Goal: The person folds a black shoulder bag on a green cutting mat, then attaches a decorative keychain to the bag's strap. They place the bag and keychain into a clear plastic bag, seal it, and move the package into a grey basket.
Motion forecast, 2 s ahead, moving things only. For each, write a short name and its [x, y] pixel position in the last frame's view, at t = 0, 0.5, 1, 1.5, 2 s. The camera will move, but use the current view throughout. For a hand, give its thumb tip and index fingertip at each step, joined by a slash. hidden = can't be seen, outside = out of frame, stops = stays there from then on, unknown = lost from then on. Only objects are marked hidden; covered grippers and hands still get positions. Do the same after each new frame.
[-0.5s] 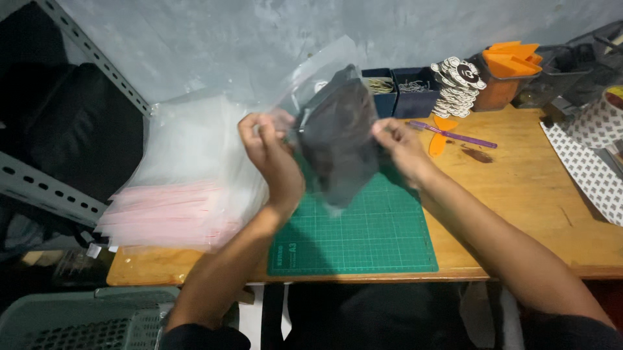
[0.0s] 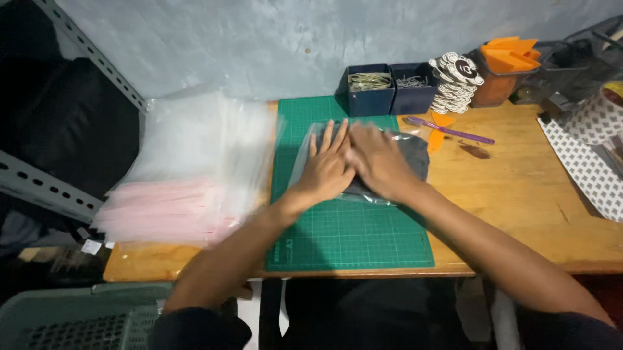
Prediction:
clear plastic package containing folded black bag: [362, 163] [361, 166] [353, 158] [357, 169] [348, 176]
left hand: [350, 168]/[351, 132] [367, 175]/[364, 142] [387, 213]/[378, 138] [333, 150]/[314, 119] [357, 189]/[343, 145]
right hand: [345, 155]/[348, 132] [380, 179]/[368, 144] [401, 143]/[410, 110] [334, 148]/[318, 124] [364, 182]/[365, 142]

